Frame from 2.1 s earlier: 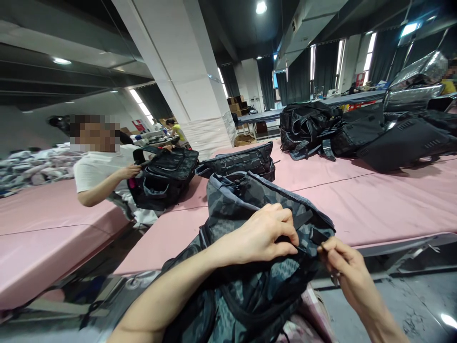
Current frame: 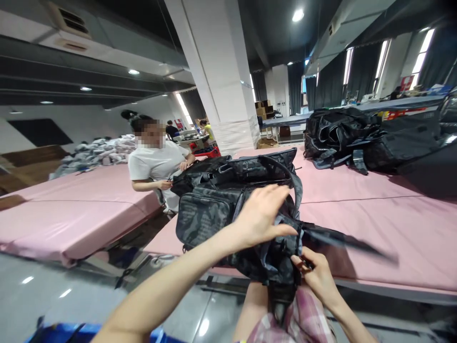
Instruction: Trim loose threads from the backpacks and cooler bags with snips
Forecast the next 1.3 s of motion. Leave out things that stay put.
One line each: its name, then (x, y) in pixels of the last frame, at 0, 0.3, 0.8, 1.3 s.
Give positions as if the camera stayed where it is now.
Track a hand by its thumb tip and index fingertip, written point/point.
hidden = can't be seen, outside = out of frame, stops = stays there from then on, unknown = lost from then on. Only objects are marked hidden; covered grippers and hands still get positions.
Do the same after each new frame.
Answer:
dark camouflage backpack: (239, 224) (246, 235) (251, 230) (314, 220)
small black thread snips: (306, 264) (316, 267) (324, 261) hidden
left hand: (284, 225)/(282, 196) (270, 233)/(273, 232) (277, 230)/(279, 232) (271, 159)/(272, 158)
right hand: (292, 258)/(296, 269) (303, 262)/(305, 272) (312, 260)/(304, 262) (362, 112)/(342, 118)

